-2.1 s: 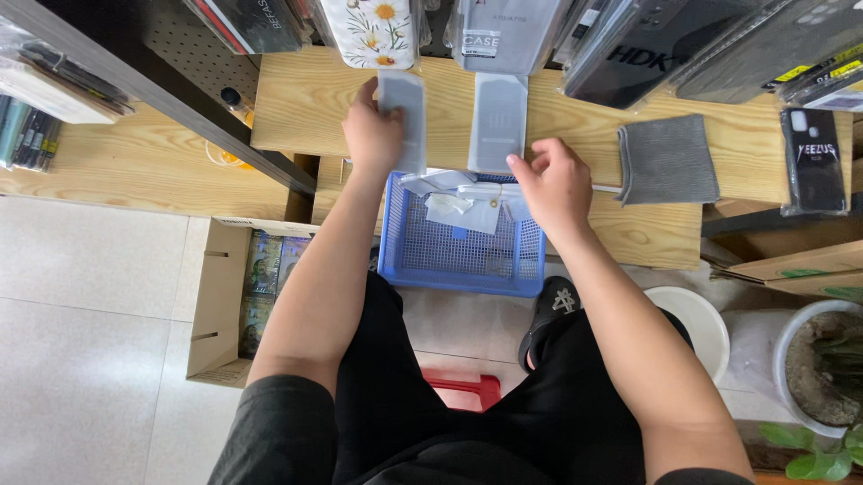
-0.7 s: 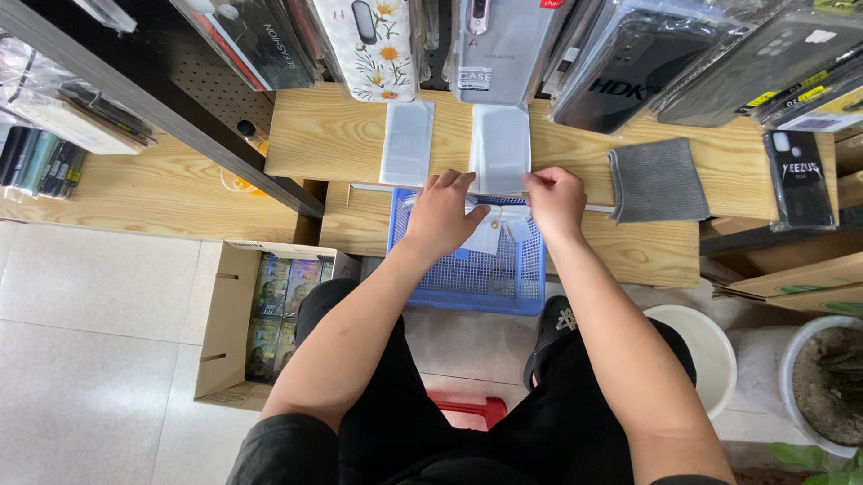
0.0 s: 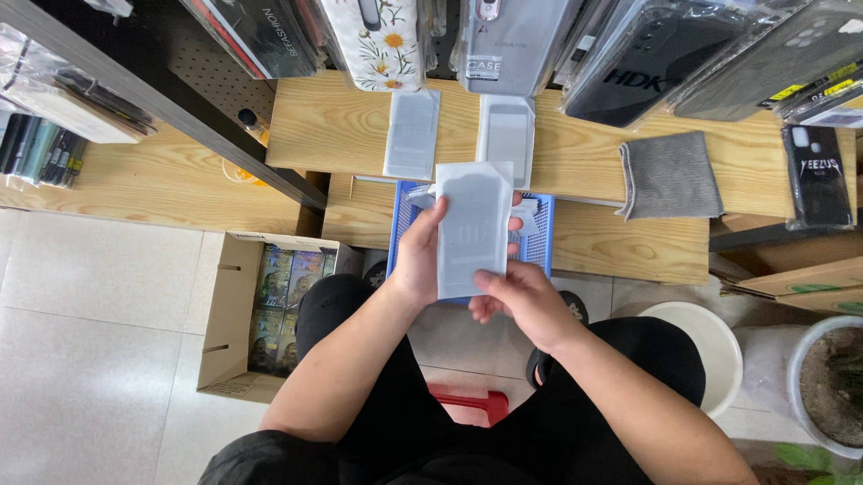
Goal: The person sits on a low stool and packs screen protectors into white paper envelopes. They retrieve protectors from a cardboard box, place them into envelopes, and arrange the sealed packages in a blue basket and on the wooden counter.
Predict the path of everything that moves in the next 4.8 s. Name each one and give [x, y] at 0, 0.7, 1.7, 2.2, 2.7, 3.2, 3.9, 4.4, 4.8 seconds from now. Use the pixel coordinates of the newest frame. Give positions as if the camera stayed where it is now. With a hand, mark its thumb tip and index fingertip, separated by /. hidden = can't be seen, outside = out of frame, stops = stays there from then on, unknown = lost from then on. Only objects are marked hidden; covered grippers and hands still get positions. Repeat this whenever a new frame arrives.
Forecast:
white paper envelope: [473, 229] [490, 243] [529, 281] [553, 296] [554, 326] [533, 319] [492, 296] [470, 260] [465, 260]
black HD screen protector: hidden [497, 181] [544, 228] [563, 234] [580, 257] [613, 237] [519, 296] [495, 269] [491, 266]
left hand: [449, 193]/[510, 199] [467, 216]/[524, 209] [532, 269]/[559, 262] [520, 338]/[585, 291] [525, 355]/[583, 303] [527, 302]/[572, 295] [500, 258]/[551, 279] [472, 226]/[529, 246] [464, 224]/[525, 240]
right hand: [477, 277]/[467, 291] [485, 283]/[480, 289] [560, 224]/[558, 227] [583, 215]/[581, 218] [621, 210]/[564, 209] [711, 174]/[651, 174] [551, 214]/[512, 236] [560, 212]/[557, 228] [512, 272]/[508, 202]

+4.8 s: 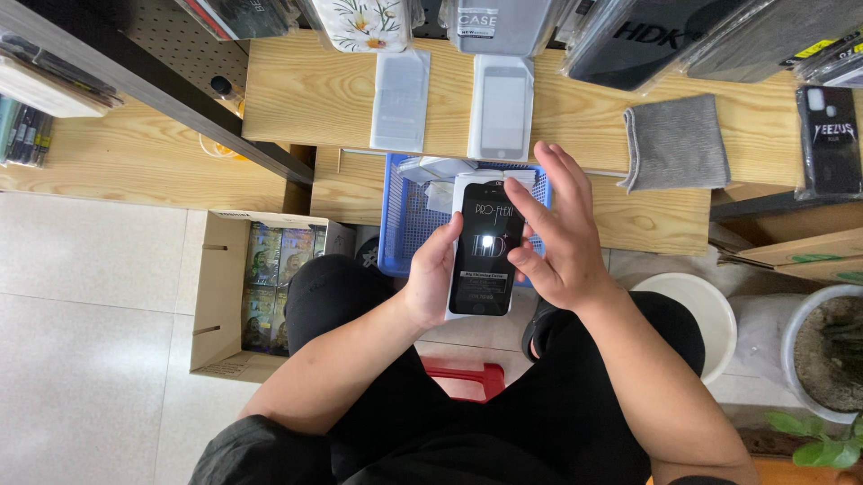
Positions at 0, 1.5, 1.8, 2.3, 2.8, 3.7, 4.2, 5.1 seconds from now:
white paper envelope: [458, 242] [450, 205] [470, 212] [424, 181] [465, 202] [474, 223] [443, 193] [390, 212]
black HD screen protector: [487, 248] [479, 243] [492, 261] [458, 227] [485, 249] [502, 263] [479, 240] [418, 189]
left hand: [457, 202]/[523, 219] [447, 202]/[513, 215] [475, 224]/[522, 238] [417, 190]/[490, 194] [458, 203]/[523, 211] [480, 241]/[520, 237] [459, 199]/[500, 200] [379, 171]/[438, 149]
right hand: [510, 256]/[506, 179] [485, 305]/[454, 250] [531, 263]/[504, 195] [451, 364]/[415, 305] [478, 319]/[447, 261] [537, 258]/[540, 171] [516, 277]/[516, 182] [464, 341]/[440, 271]

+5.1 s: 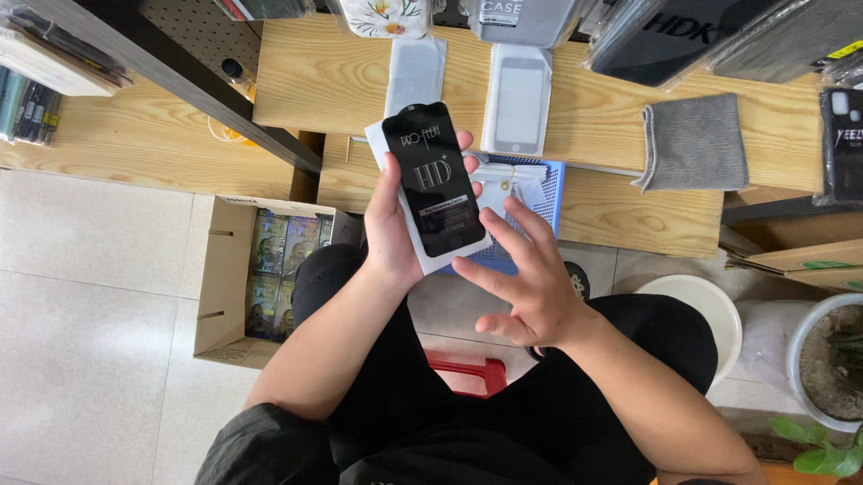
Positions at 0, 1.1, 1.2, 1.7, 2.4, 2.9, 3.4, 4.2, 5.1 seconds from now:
white paper envelope: [403, 202] [413, 222] [411, 222] [426, 216] [479, 227] [500, 236] [499, 216] [494, 217] [522, 259]
black HD screen protector: [433, 179] [434, 191] [435, 191] [463, 201] [501, 257] [521, 259] [535, 242] [575, 233] [570, 200]
left hand: [394, 159]/[456, 139] [373, 147]/[467, 139] [375, 149]/[467, 139] [431, 170]/[464, 154] [502, 261]/[508, 179] [541, 295]/[534, 195] [494, 223]/[513, 169] [492, 193]/[488, 205] [521, 248]/[518, 252]
right hand: [474, 335]/[453, 263] [495, 321]/[482, 256] [495, 322]/[481, 258] [484, 339]/[465, 281] [522, 332]/[492, 264] [562, 277]/[563, 188] [577, 212]/[546, 167] [631, 224]/[589, 159] [596, 194]/[626, 151]

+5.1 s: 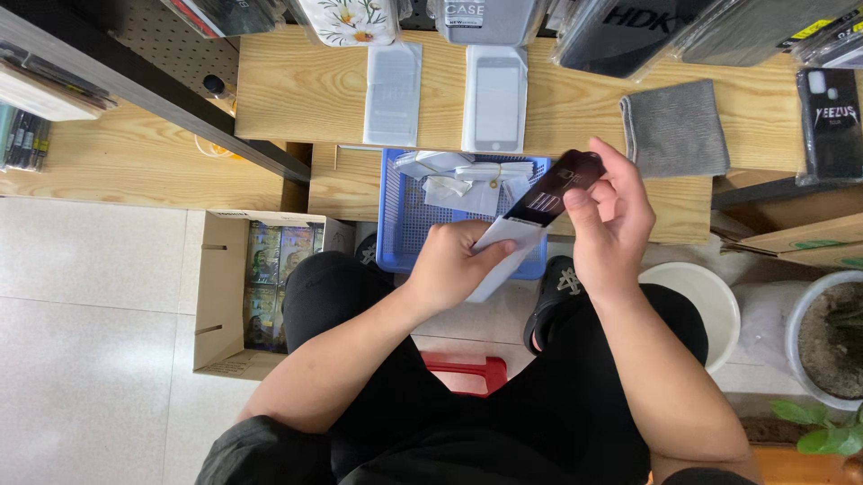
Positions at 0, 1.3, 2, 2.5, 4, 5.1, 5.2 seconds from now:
white paper envelope: [504, 256] [480, 237] [474, 228] [494, 252] [397, 96] stops
white paper envelope: [495, 98] [495, 98] [495, 98] [495, 98] [498, 101] [466, 163] [461, 178]
left hand: [503, 245]/[500, 250] [482, 204]/[486, 206] [460, 191]/[460, 211] [493, 215]/[478, 240] [386, 100]/[385, 84] [451, 126]/[470, 118] [456, 135]/[483, 118]
right hand: [571, 188]/[597, 144] [485, 247]/[481, 222] [450, 270]/[451, 291] [533, 202]/[526, 210] [492, 138]/[528, 106] [477, 214]/[470, 204] [472, 223]/[461, 216]

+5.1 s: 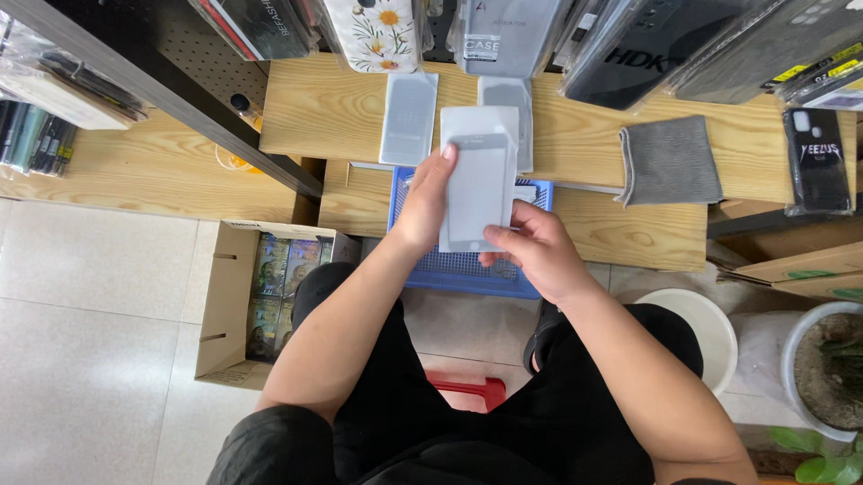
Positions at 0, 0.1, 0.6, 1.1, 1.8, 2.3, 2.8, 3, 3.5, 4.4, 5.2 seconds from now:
white paper envelope: [477, 179] [473, 191] [477, 206] [484, 200] [514, 263] [538, 294] [513, 283] [508, 275] [493, 246] [453, 214] [478, 237]
clear black-rimmed screen protector: hidden hidden hidden [483, 142] [534, 199] [610, 187] [526, 245] [511, 255] [496, 246] [455, 214] [485, 238]
left hand: [464, 146]/[480, 141] [469, 154]/[493, 140] [461, 169]/[505, 168] [476, 178]/[505, 190] [510, 224]/[539, 239] [536, 257]/[576, 273] [476, 212]/[531, 239] [479, 203]/[530, 241] [476, 190]/[538, 209] [423, 171]/[484, 173] [460, 186]/[512, 190]
right hand: [484, 228]/[478, 219] [480, 235]/[469, 229] [464, 254]/[465, 273] [480, 241]/[476, 248] [570, 217]/[525, 158] [699, 148]/[639, 112] [583, 184]/[527, 163] [570, 194]/[520, 171] [553, 232]/[545, 148] [469, 310]/[443, 249] [497, 277]/[474, 217]

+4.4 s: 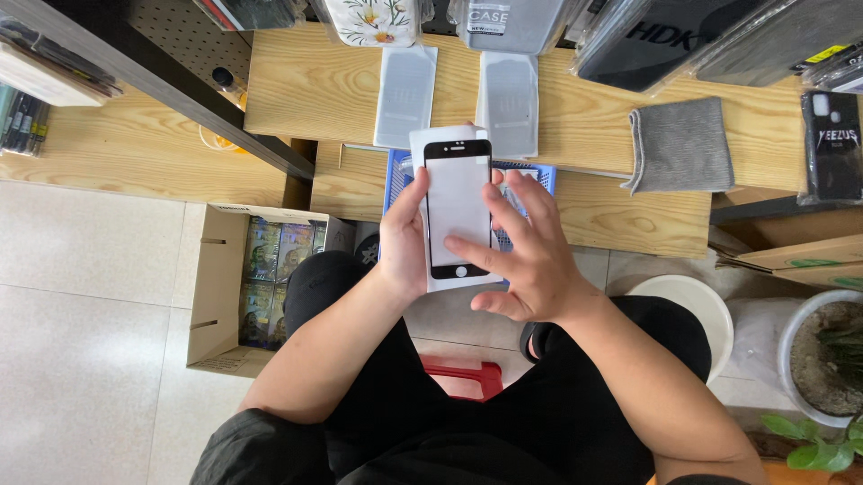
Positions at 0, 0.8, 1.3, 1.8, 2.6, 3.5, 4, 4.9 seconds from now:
white paper envelope: [456, 207] [484, 235] [490, 243] [450, 210] [471, 227] [472, 224] [490, 252] [484, 235]
clear black-rimmed screen protector: [458, 209] [491, 236] [495, 246] [459, 211] [475, 223] [477, 223] [499, 252] [494, 232]
left hand: [423, 160]/[491, 163] [466, 179]/[522, 183] [477, 196]/[527, 211] [418, 154]/[497, 158] [435, 155]/[519, 170] [442, 165]/[512, 174] [483, 212]/[531, 224] [469, 186]/[524, 196]
right hand: [472, 312]/[445, 245] [504, 277]/[479, 211] [536, 245]/[529, 165] [449, 345]/[415, 291] [472, 321]/[438, 267] [477, 345]/[437, 280] [505, 280]/[483, 209] [537, 246]/[536, 160]

